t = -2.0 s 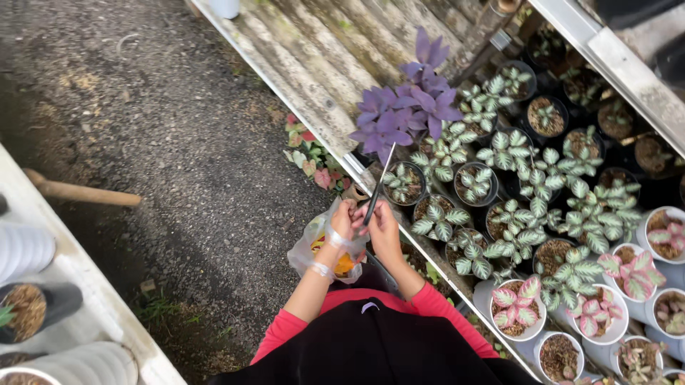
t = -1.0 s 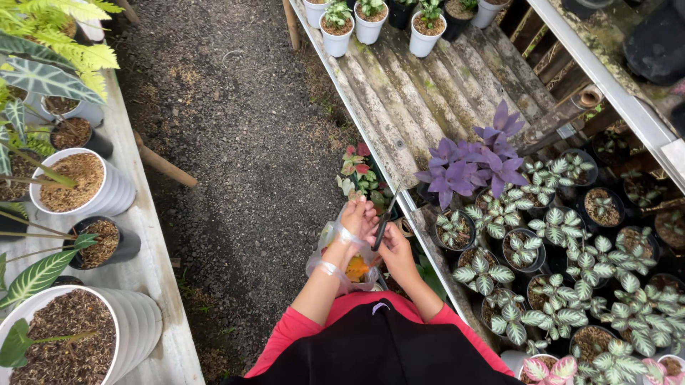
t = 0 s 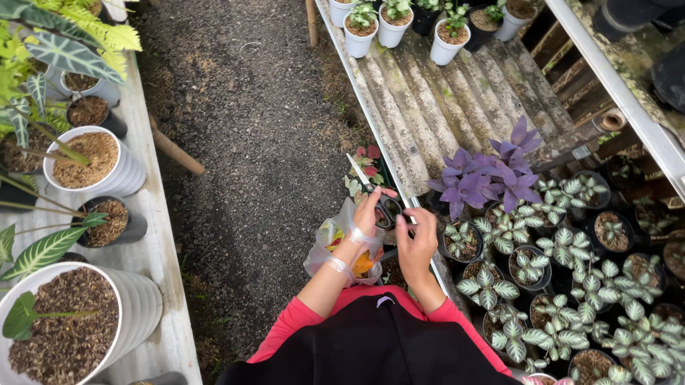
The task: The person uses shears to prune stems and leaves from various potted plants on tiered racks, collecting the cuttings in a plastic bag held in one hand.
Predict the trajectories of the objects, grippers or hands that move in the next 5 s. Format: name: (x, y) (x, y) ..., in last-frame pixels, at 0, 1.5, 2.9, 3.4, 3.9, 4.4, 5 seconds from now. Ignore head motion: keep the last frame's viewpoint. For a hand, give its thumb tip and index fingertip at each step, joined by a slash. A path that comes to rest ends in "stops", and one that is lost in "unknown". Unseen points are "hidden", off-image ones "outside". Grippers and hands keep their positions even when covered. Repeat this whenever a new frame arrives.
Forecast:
black-handled scissors: (370, 189) (296, 188) (272, 213) (364, 189) (460, 217) (499, 256) (409, 176)
clear plastic bag of cuttings: (345, 250) (303, 261) (283, 283) (339, 256) (398, 260) (420, 274) (356, 212)
left hand: (379, 188)/(395, 193) (307, 182)/(317, 177) (281, 207)/(291, 201) (374, 196)/(382, 195) (457, 223)/(465, 218) (474, 245)/(487, 244) (386, 172)/(396, 167)
right hand: (402, 217)/(407, 211) (345, 223)/(349, 236) (315, 215)/(310, 210) (374, 222)/(376, 212) (445, 244)/(454, 230) (480, 269)/(494, 265) (398, 191)/(405, 185)

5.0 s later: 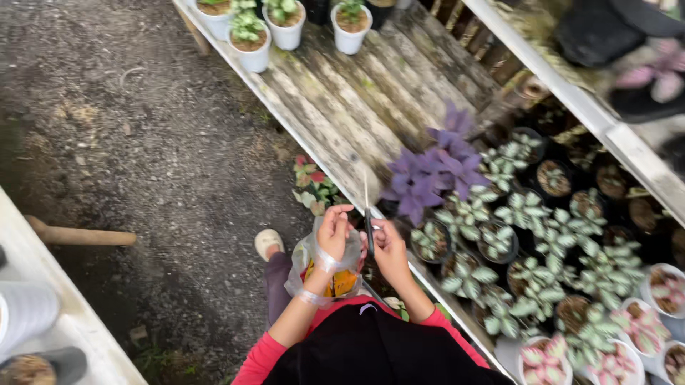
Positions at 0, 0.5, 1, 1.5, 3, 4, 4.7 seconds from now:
black-handled scissors: (367, 214) (240, 144) (215, 119) (233, 57) outside outside outside
clear plastic bag of cuttings: (325, 272) (173, 197) (155, 167) (163, 83) (182, 50) (189, 48) (190, 49)
left hand: (342, 216)/(350, 208) (218, 152)/(222, 141) (166, 123)/(176, 109) (170, 43)/(176, 37) (178, 11)/(183, 7) (185, 15)/(190, 11) (186, 16)/(190, 13)
right hand: (361, 235)/(366, 224) (232, 162)/(243, 155) (210, 137)/(219, 130) (230, 70)/(238, 64) outside outside outside

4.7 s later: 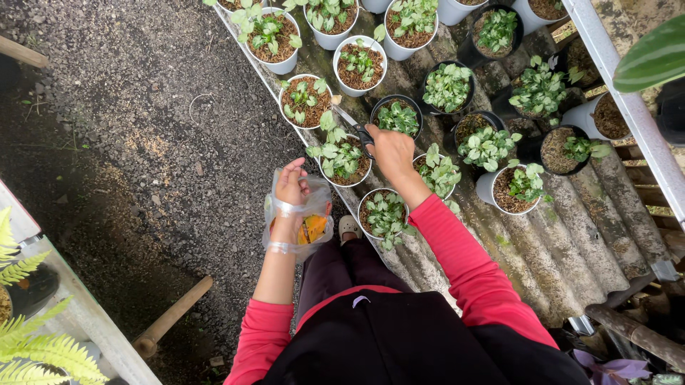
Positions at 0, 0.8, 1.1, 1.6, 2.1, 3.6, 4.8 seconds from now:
black-handled scissors: (358, 127) (353, 130) (354, 130) (354, 130) (358, 127) (335, 250) (338, 254)
clear plastic bag of cuttings: (301, 218) (298, 223) (301, 221) (300, 222) (301, 221) (286, 209) (295, 233)
small dried tan leaf: (336, 99) (336, 99) (336, 99) hidden hidden (303, 229) hidden
left hand: (297, 170)/(301, 161) (295, 174)/(299, 164) (296, 174)/(300, 164) (296, 173)/(300, 164) (297, 172)/(301, 163) (278, 144)/(284, 134) (289, 172)/(295, 162)
right hand: (369, 149)/(368, 130) (364, 150)/(364, 133) (367, 146)/(365, 131) (367, 149)/(366, 133) (370, 147)/(369, 128) (362, 265)/(349, 250) (350, 274)/(351, 247)

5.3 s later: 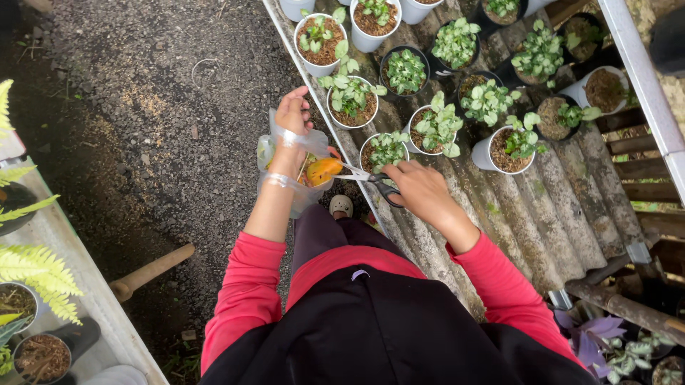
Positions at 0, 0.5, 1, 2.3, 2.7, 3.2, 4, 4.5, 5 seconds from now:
black-handled scissors: (370, 178) (388, 168) (353, 161) (356, 165) (346, 155) (387, 148) (399, 126) (392, 119) (387, 119)
clear plastic bag of cuttings: (300, 168) (311, 166) (308, 179) (314, 171) (307, 166) (307, 175) (327, 180) (324, 171) (325, 174)
left hand: (299, 101)/(306, 91) (311, 98)/(317, 87) (305, 107)/(310, 97) (295, 100)/(295, 89) (298, 93)/(299, 81) (304, 103)/(308, 94) (356, 132)/(352, 120) (358, 120)/(346, 121) (356, 126)/(351, 128)
right hand: (392, 199)/(388, 174) (387, 187)/(391, 170) (339, 178)/(341, 166) (329, 176)/(346, 157) (335, 167)/(347, 150) (373, 163)/(386, 147) (420, 143)/(418, 120) (409, 133)/(408, 113) (404, 132)/(407, 116)

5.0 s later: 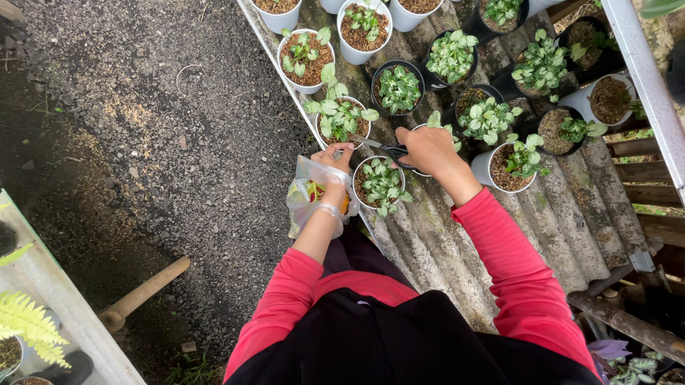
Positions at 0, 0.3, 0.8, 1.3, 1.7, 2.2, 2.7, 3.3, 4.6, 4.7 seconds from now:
black-handled scissors: (383, 148) (382, 148) (392, 144) (357, 159) (364, 187) (333, 223) (338, 220) (424, 207) (428, 181) (431, 182)
clear plastic bag of cuttings: (320, 197) (320, 196) (315, 207) (305, 235) (309, 243) (310, 232) (311, 239) (308, 261) (327, 235) (326, 234)
left hand: (351, 146)/(346, 148) (351, 147)/(347, 148) (336, 151)/(333, 148) (325, 167)/(323, 166) (305, 176)/(305, 168) (297, 162)/(299, 151) (305, 169)/(307, 157) (343, 199)/(350, 191) (389, 214)/(381, 190) (388, 214)/(380, 191)
right hand: (401, 162)/(404, 145) (400, 162)/(402, 146) (399, 169)/(399, 153) (329, 184)/(347, 163) (334, 213)/(349, 192) (320, 238)/(330, 219) (329, 238)/(343, 220) (411, 232)/(426, 213) (413, 199)/(424, 185) (415, 199)/(426, 186)

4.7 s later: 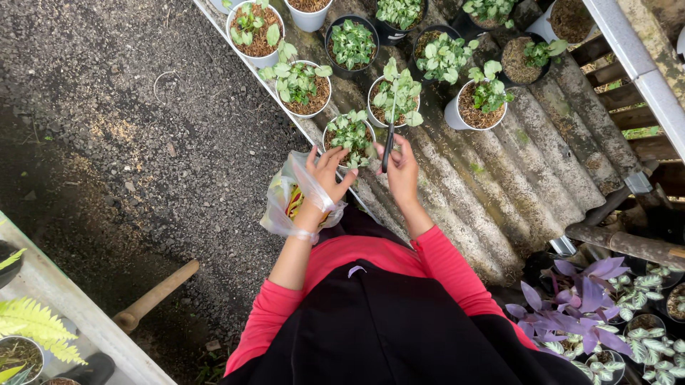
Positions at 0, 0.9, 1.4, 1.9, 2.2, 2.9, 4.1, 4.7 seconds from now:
black-handled scissors: (391, 128) (379, 126) (315, 118) (245, 49) (241, 49) (237, 34) outside outside
clear plastic bag of cuttings: (301, 200) (291, 201) (236, 172) (178, 97) (177, 72) (205, 74) (146, 83) (81, 23)
left hand: (358, 170)/(347, 150) (328, 154)/(321, 138) (230, 100)/(243, 98) (196, 28)/(194, 17) (204, 6)/outside (232, 13)/(231, 16) outside/(113, 1) outside
right hand: (378, 148)/(388, 135) (366, 148)/(377, 131) (312, 141)/(312, 126) (247, 64)/(243, 68) (243, 58)/(242, 66) (238, 45)/(242, 54) (157, 16)/(159, 17) outside

